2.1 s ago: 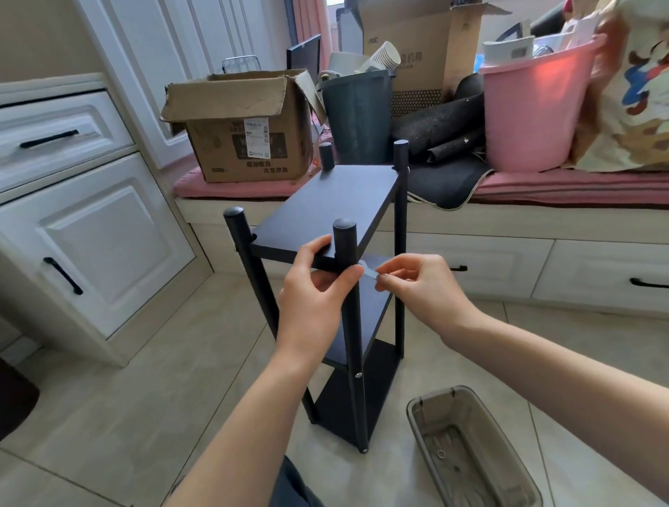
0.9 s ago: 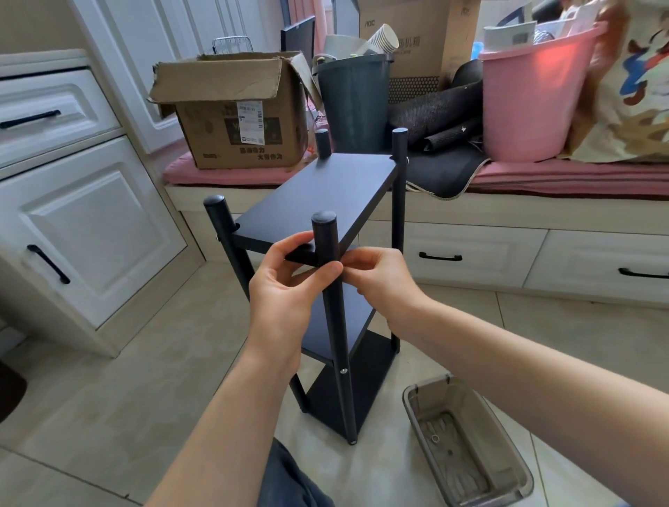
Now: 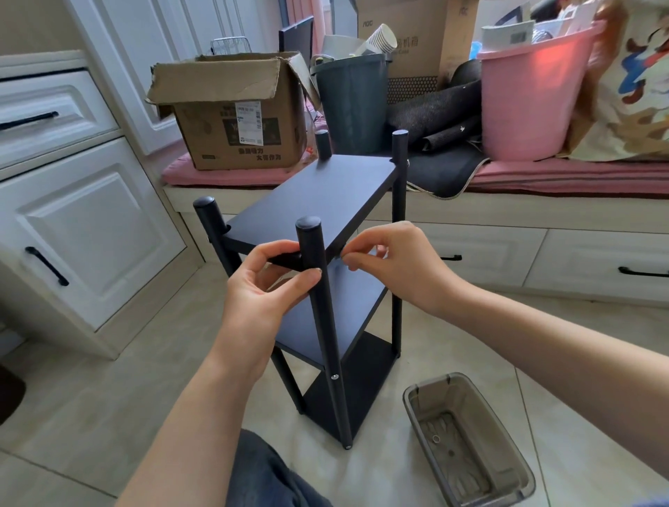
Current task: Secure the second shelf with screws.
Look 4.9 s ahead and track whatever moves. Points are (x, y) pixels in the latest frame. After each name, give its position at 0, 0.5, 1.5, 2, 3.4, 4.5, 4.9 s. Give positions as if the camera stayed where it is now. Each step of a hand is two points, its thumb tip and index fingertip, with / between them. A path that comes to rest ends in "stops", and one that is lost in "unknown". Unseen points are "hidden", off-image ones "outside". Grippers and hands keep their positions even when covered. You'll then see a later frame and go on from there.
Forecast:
black three-tier shelf rack: (329, 303) (322, 305) (331, 303) (331, 303) (345, 293) (316, 305) (309, 300)
small silver wrench: (341, 260) (327, 265) (339, 261) (338, 264) (374, 199) (394, 186) (380, 169)
left hand: (318, 275)/(304, 249) (314, 274)/(295, 246) (322, 276)/(301, 241) (324, 275)/(301, 241) (340, 286)/(310, 247) (246, 289)/(232, 250) (223, 278)/(205, 236)
right hand: (345, 255)/(340, 258) (332, 263)/(328, 256) (344, 259)/(333, 256) (342, 263)/(337, 262) (374, 209)/(374, 213) (395, 194)/(395, 195) (383, 181)/(382, 180)

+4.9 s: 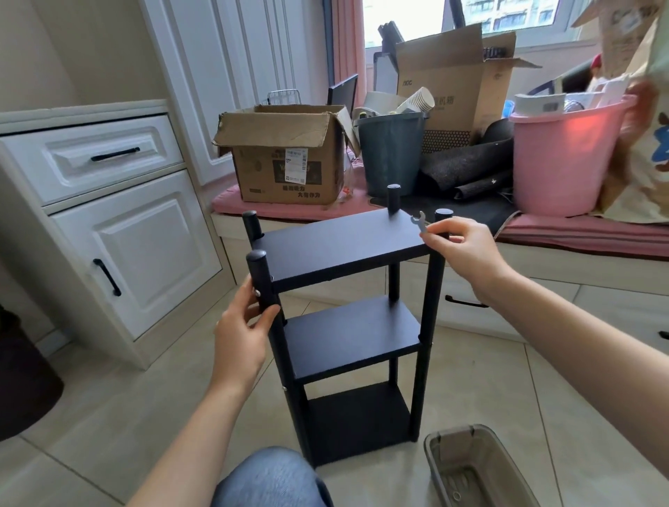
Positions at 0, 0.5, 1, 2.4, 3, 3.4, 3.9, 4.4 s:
black three-tier shelf rack: (348, 335) (352, 329) (375, 341) (381, 360) (378, 361) stops
small silver wrench: (421, 223) (422, 243) (420, 256) (403, 309) (398, 303) (396, 305) (401, 305) (405, 305)
left hand: (274, 307)/(263, 268) (266, 277)/(261, 249) (374, 296)/(358, 265) (396, 315)/(385, 282) (400, 313)/(384, 282) (401, 314)/(381, 283) (398, 312)/(379, 281) (401, 309)/(350, 253)
right hand: (423, 233)/(422, 232) (426, 252)/(422, 253) (423, 264)/(422, 267) (416, 308)/(408, 309) (401, 302)/(392, 299) (400, 306)/(396, 303) (392, 311)/(386, 311) (412, 304)/(406, 303)

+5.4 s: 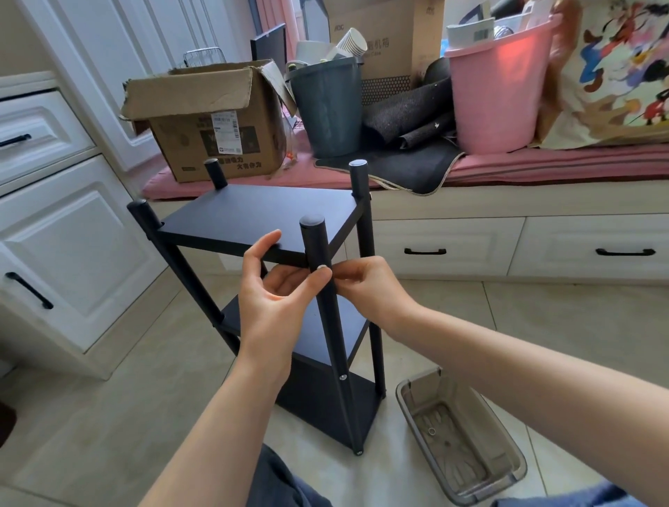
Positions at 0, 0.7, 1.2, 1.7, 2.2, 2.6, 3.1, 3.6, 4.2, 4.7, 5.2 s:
black three-tier shelf rack: (311, 326) (311, 320) (313, 322) (311, 324) (313, 325) (290, 311) (313, 298) (331, 300) (334, 298) (334, 298) (341, 302)
small silver wrench: hidden (346, 261) (341, 257) (345, 276) (369, 305) (375, 312) (419, 288) (428, 298) (357, 338) (290, 352) (291, 355)
left hand: (325, 267)/(283, 228) (330, 264)/(290, 230) (331, 265)/(293, 231) (330, 268)/(294, 234) (326, 303)/(260, 248) (343, 305)/(341, 290) (392, 258)/(383, 252) (425, 266)/(414, 255) (326, 348)/(329, 341) (258, 348)/(245, 347) (271, 361)/(278, 347)
right hand: (327, 277)/(316, 274) (358, 260)/(348, 255) (344, 257)/(338, 253) (350, 288)/(346, 284) (383, 311)/(375, 311) (391, 320)/(384, 324) (435, 295)/(427, 301) (442, 301)/(437, 304) (376, 337)/(374, 347) (298, 354)/(300, 361) (299, 357)/(291, 355)

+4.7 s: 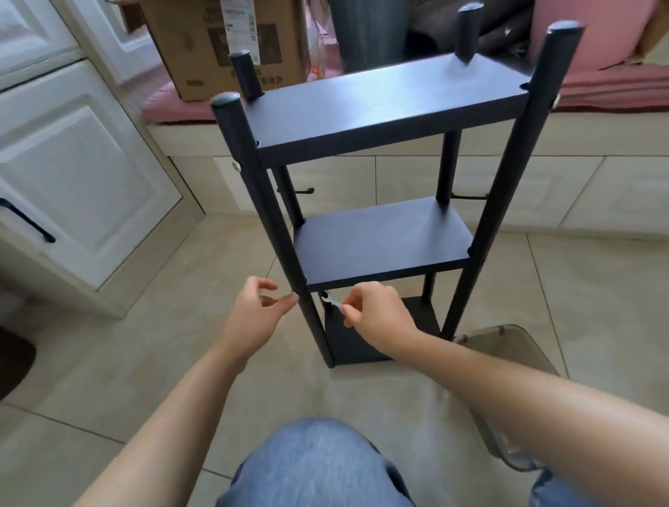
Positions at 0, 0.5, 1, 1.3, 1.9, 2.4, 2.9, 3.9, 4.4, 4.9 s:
black three-tier shelf rack: (378, 243) (388, 247) (398, 255) (396, 253) (394, 252) (394, 250) (393, 249) (392, 249) stops
small silver wrench: (332, 301) (332, 304) (347, 315) (338, 317) (341, 318) (338, 313) (332, 311) (332, 310) (335, 310) (398, 295)
left hand: (295, 295)/(279, 293) (309, 311)/(317, 295) (333, 323)/(311, 276) (331, 322)/(309, 273) (322, 316)/(313, 286) (324, 314)/(316, 286) (322, 312)/(313, 290) stops
right hand: (341, 304)/(344, 312) (341, 307)/(333, 305) (355, 314)/(351, 309) (340, 322)/(338, 313) (351, 328)/(344, 322) (351, 315)/(343, 309) (337, 312)/(331, 308) (337, 311)/(332, 305) (337, 314)/(332, 309) (411, 294)/(405, 292)

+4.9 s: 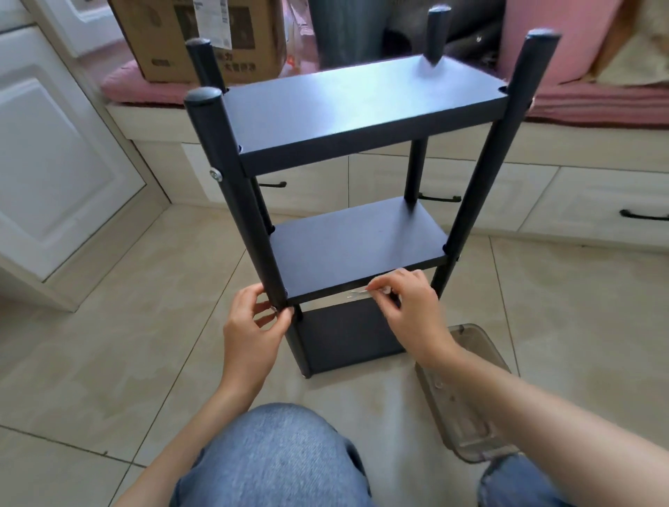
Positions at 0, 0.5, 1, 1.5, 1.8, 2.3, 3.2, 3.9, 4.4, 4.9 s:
black three-tier shelf rack: (353, 248) (354, 245) (329, 233) (306, 239) (307, 232) (308, 237) stops
small silver wrench: (361, 292) (439, 235) (395, 254) (343, 291) (309, 284) (358, 278) (340, 302) (341, 301) (337, 308) (345, 300)
left hand: (289, 310)/(276, 287) (287, 307)/(278, 286) (244, 256)/(224, 260) (356, 314)/(315, 257) (337, 311)/(310, 252) (309, 313)/(301, 274) (327, 317)/(293, 281) (332, 312)/(294, 275) stops
right hand: (373, 291)/(368, 290) (453, 231)/(448, 230) (412, 251)/(406, 248) (363, 280)/(353, 281) (328, 271)/(319, 274) (375, 285)/(371, 287) (346, 300)/(340, 301) (353, 300)/(346, 300) (346, 309)/(337, 308) (353, 302)/(345, 302)

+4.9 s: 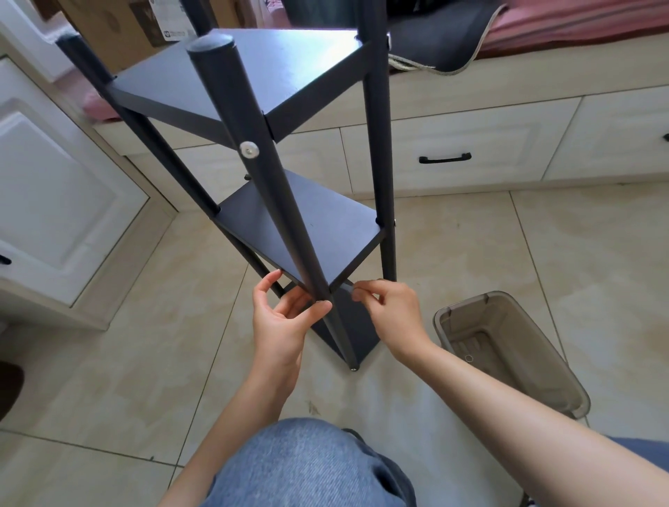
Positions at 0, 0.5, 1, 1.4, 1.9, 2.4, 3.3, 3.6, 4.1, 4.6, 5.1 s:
black three-tier shelf rack: (300, 227) (300, 225) (301, 225) (301, 227) (300, 227) (300, 225) (299, 227) (296, 225) (297, 225) (285, 232) (303, 222)
small silver wrench: (348, 287) (347, 281) (334, 295) (346, 285) (353, 274) (339, 291) (380, 238) (364, 203) (350, 208) (315, 268) (284, 285)
left hand: (330, 304)/(287, 271) (330, 304)/(287, 270) (329, 305)/(287, 270) (330, 306)/(288, 271) (332, 304)/(289, 270) (330, 303)/(287, 270) (329, 301)/(303, 273) (333, 288)/(312, 269) (301, 298)/(278, 269) (241, 296)/(231, 297) (230, 272)/(221, 257)
right hand: (356, 289)/(348, 289) (350, 277)/(345, 278) (336, 292)/(326, 292) (354, 288)/(347, 284) (361, 272)/(356, 274) (345, 294)/(341, 291) (392, 251)/(389, 251) (377, 217)/(370, 213) (363, 224)/(359, 220) (331, 281)/(325, 279) (300, 292)/(290, 295)

